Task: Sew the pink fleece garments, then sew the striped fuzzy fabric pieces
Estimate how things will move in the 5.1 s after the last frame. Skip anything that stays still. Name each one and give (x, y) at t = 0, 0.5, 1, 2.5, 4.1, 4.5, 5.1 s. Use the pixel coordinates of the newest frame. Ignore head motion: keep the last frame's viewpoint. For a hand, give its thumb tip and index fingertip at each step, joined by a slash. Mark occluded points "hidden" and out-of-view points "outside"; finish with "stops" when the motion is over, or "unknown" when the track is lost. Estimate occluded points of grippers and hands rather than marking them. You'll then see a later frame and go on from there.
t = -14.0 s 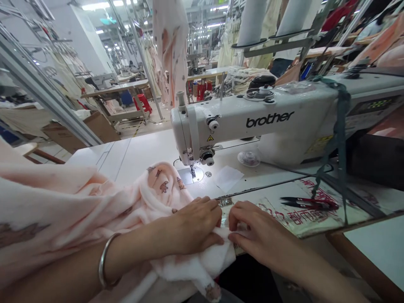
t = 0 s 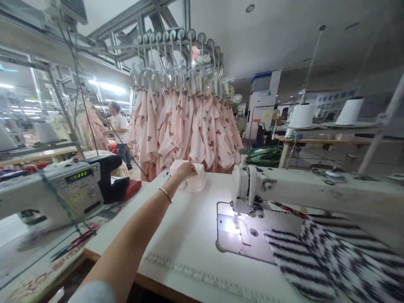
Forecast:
white rounded fabric piece: (196, 171) (205, 197) (210, 238) hidden hidden hidden hidden
black-and-white striped fuzzy fabric piece: (292, 262) (292, 262) (292, 262) (224, 261) (219, 262) (217, 267) (222, 260)
left hand: (197, 171)/(196, 168) (211, 192)/(206, 191) (199, 235)/(209, 231) (221, 232)/(223, 235) (221, 227)/(218, 229) stops

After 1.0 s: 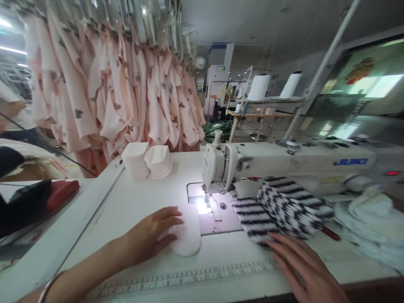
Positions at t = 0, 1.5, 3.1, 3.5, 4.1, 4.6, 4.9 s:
black-and-white striped fuzzy fabric piece: (256, 220) (203, 248) (196, 247) (195, 252) (199, 242) (195, 244) (192, 246)
left hand: (173, 233)/(184, 223) (200, 227)/(201, 228) (196, 213)/(193, 215) stops
right hand: (278, 262)/(269, 245) (218, 256)/(213, 252) (218, 250)/(206, 229) (215, 254)/(204, 233) (212, 239)/(206, 224) (216, 244)/(206, 226) (220, 250)/(207, 228)

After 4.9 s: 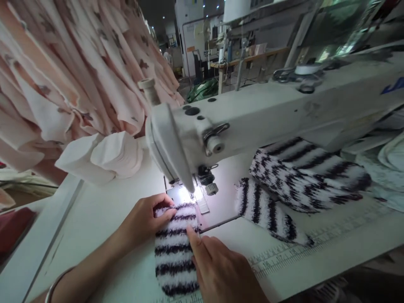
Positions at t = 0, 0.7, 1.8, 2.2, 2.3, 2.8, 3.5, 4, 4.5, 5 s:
black-and-white striped fuzzy fabric piece: (177, 249) (183, 234) (177, 223) (178, 208) (177, 203) (172, 194) (175, 202) (176, 212) (186, 211) (179, 205)
left hand: (175, 209)/(174, 212) (179, 233)/(190, 211) (170, 252)/(185, 253) (171, 233)/(184, 230) (170, 228)/(183, 223) (176, 211)/(185, 206) (180, 208)/(187, 203) (175, 215)/(182, 212) (186, 213)/(190, 204) (184, 228)/(190, 225)
right hand: (206, 253)/(188, 229) (210, 237)/(191, 216) unknown

